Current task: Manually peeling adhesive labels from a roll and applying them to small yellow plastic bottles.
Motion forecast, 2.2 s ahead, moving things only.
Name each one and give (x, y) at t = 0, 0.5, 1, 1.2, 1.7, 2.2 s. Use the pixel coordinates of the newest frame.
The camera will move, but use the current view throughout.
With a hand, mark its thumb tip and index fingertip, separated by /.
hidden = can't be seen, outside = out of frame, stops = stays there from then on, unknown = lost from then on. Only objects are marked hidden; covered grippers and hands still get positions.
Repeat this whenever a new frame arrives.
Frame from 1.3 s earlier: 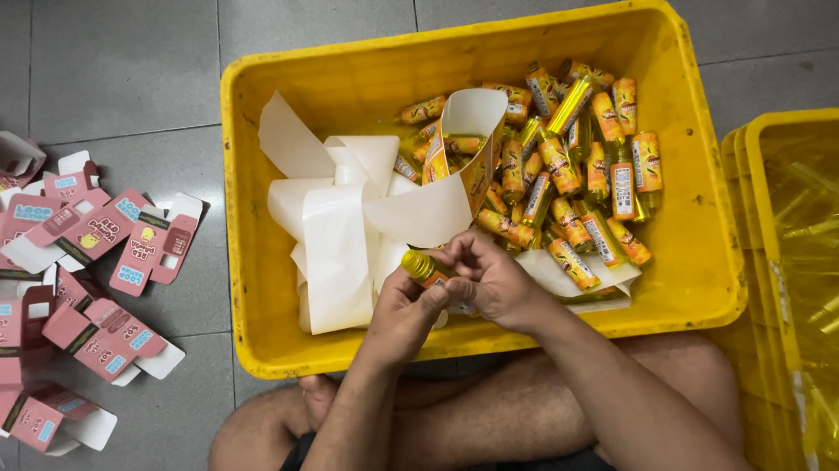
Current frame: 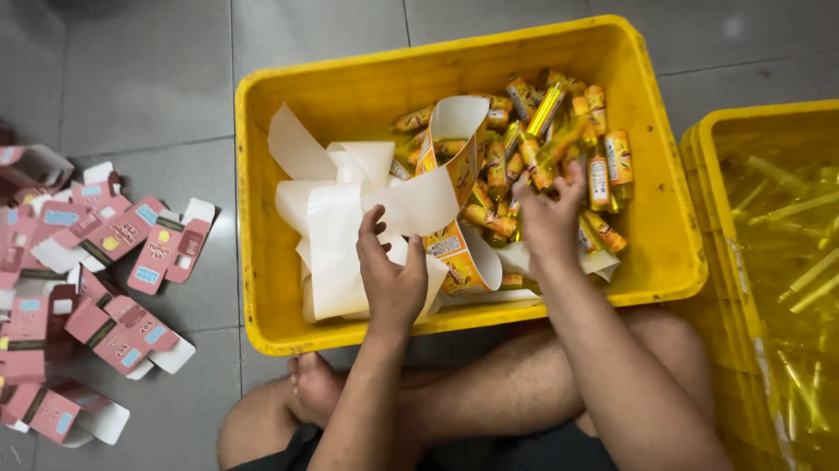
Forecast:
small yellow bottle with orange label: (561, 141) (539, 126) stops
strip of orange labels on white backing paper: (422, 205) (436, 214) (412, 221) (411, 218) (411, 222) (424, 232)
single adhesive label with shiny back: hidden hidden (440, 254) (436, 243) (438, 246) (504, 217)
left hand: (417, 242)/(378, 208) (436, 226)/(425, 197) (420, 275)/(431, 260) (428, 275)/(442, 268) (428, 277)/(443, 266) (386, 272)/(377, 243)
right hand: (515, 182)/(574, 167) (460, 229)/(469, 198) (435, 271)/(432, 243) (438, 270)/(429, 254) (446, 258)/(436, 267) (540, 195)/(527, 216)

